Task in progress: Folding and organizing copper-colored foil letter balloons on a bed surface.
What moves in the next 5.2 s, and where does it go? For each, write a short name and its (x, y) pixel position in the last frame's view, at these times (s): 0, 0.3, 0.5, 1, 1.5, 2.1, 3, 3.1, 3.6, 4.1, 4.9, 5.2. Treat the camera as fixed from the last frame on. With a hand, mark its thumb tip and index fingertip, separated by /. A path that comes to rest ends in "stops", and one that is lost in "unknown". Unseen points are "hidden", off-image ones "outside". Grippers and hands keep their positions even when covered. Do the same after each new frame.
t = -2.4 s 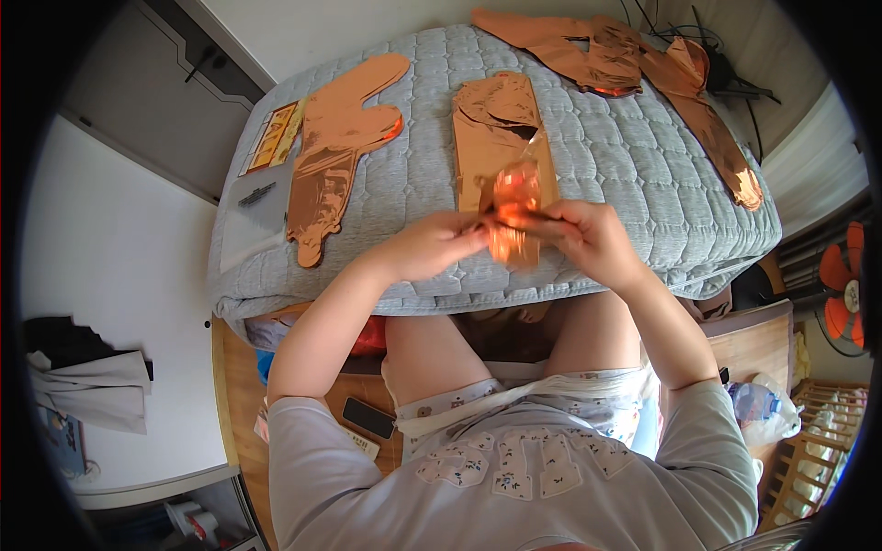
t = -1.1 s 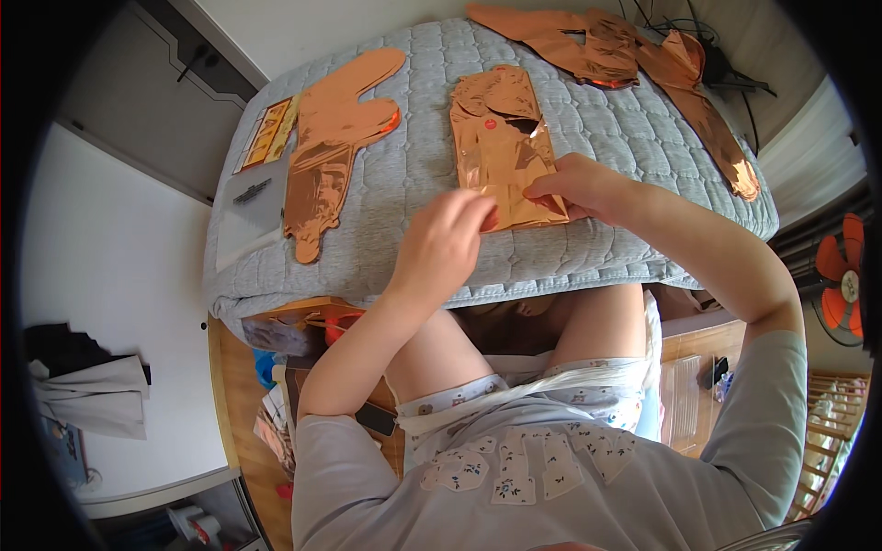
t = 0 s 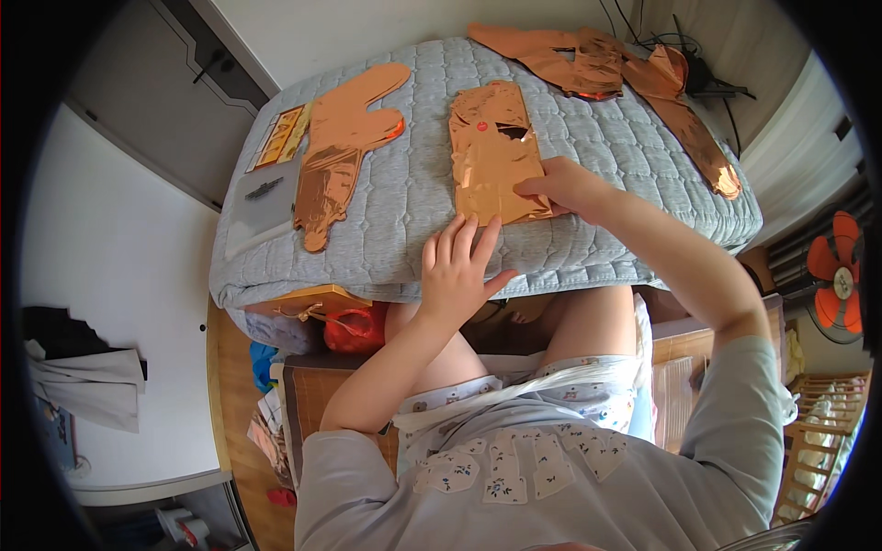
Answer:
left hand: (513, 271)/(497, 220) (516, 269)/(499, 220) (519, 265)/(501, 217) (517, 266)/(503, 221) (514, 269)/(505, 223) (470, 261)/(471, 230) (473, 263)/(463, 233) (472, 263)/(462, 232) (471, 264)/(459, 233) (469, 262)/(460, 234) (465, 263)/(455, 236) (457, 269)/(449, 239)
right hand: (519, 192)/(520, 191) (552, 207)/(553, 184) (551, 212)/(559, 190) (552, 214)/(563, 203) (553, 230)/(540, 215) (555, 247)/(546, 220) (567, 241)/(557, 223) (568, 242)/(556, 224) (569, 239)/(559, 221) (569, 239)/(559, 221) (561, 250)/(561, 224) (557, 256)/(561, 223)

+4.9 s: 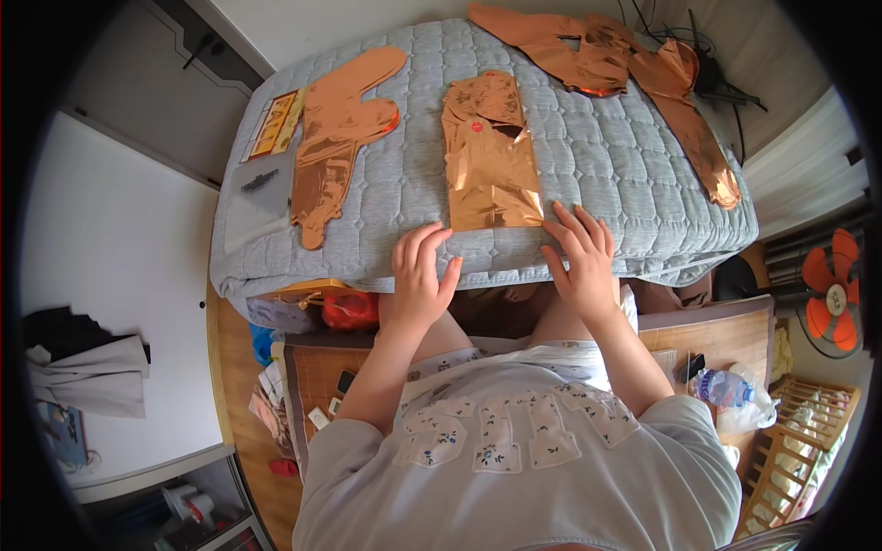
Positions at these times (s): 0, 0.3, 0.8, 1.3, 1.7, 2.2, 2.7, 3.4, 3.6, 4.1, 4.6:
folded copper foil letter balloon: (489, 152) (489, 152) (489, 152) (486, 158) (484, 182) (484, 187) (485, 187) (484, 186) (484, 182) (479, 145) (479, 145)
left hand: (457, 259)/(447, 233) (448, 265)/(440, 238) (469, 256)/(451, 162) (472, 265)/(470, 172) (464, 265)/(468, 197) (450, 238)/(469, 201) (451, 241)/(468, 196) (448, 223)/(466, 195) (451, 220)/(465, 198) (460, 171)/(457, 170) (447, 171)/(443, 159)
right hand: (550, 249)/(552, 224) (546, 255)/(552, 223) (535, 257)/(541, 171) (520, 265)/(520, 173) (527, 272)/(518, 200) (532, 236)/(516, 203) (524, 234)/(510, 202) (520, 215)/(506, 199) (520, 216)/(504, 197) (492, 163)/(505, 168) (491, 158)/(504, 158)

